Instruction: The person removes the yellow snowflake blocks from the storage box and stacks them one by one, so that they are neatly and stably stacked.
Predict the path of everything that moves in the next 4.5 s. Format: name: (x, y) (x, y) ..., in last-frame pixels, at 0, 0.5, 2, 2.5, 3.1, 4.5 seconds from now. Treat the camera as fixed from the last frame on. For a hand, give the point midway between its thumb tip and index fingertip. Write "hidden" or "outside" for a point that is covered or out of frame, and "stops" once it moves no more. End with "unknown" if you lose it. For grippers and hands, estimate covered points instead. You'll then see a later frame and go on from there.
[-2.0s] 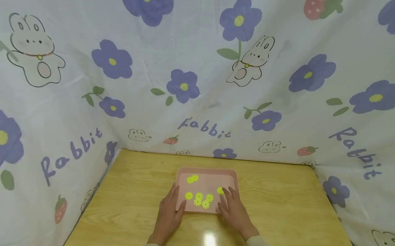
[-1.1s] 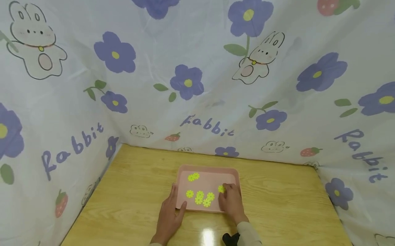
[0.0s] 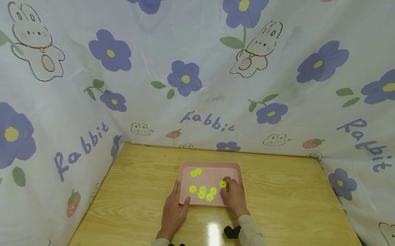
yellow snowflake block: (223, 184) (223, 183) (226, 187) (257, 183) (260, 194) (261, 194)
right hand: (217, 183) (216, 182) (217, 187) (248, 182) (251, 191) (253, 192)

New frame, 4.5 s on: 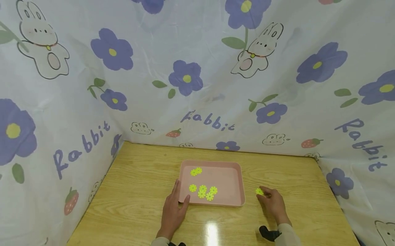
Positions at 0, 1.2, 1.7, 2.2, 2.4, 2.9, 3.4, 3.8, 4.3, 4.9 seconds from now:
right hand: (252, 190) (228, 177) (204, 195) (202, 197) (203, 196) (203, 194) stops

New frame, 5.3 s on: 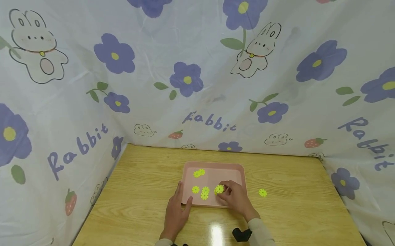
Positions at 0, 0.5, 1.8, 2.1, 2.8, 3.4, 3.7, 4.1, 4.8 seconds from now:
yellow snowflake block: (220, 189) (234, 186) (268, 191) (265, 191) stops
right hand: (212, 189) (226, 185) (260, 189) (257, 189) (256, 190) (256, 190) (256, 190) (258, 189) (252, 181)

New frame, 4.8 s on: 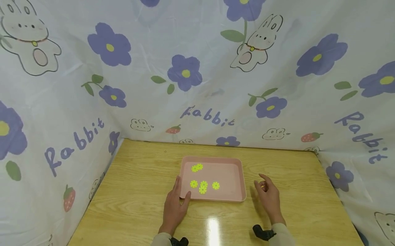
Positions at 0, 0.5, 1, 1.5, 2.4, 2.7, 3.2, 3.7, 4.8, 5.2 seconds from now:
yellow snowflake block: (216, 185) (216, 185) (216, 185) (215, 184) (218, 185) (218, 185) (217, 184) (218, 185) (231, 177) (246, 179)
right hand: (249, 176) (225, 175) (213, 179) (210, 182) (211, 184) (210, 184) (210, 183) (210, 185) (223, 176) (237, 177)

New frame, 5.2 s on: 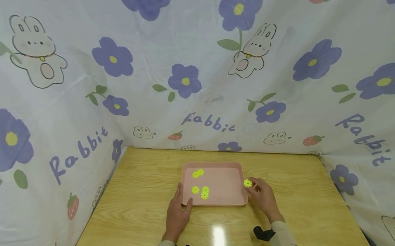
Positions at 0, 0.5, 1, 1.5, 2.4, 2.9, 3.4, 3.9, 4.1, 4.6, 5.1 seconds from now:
yellow snowflake block: (248, 183) (267, 190) stops
right hand: (240, 182) (258, 187) (256, 187) (256, 188) (257, 188) (257, 187) (238, 175) (208, 184) (202, 188) (198, 194) (198, 195)

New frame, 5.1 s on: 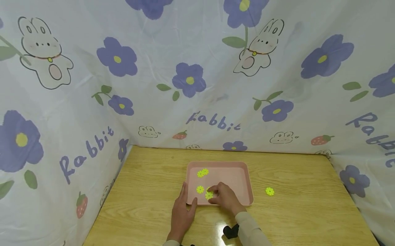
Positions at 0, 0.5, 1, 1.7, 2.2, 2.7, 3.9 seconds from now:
yellow snowflake block: (209, 195) (211, 195) (209, 195) (210, 195) (210, 194) (211, 192) (243, 184)
right hand: (202, 195) (204, 194) (203, 194) (203, 194) (204, 194) (203, 191) (235, 183)

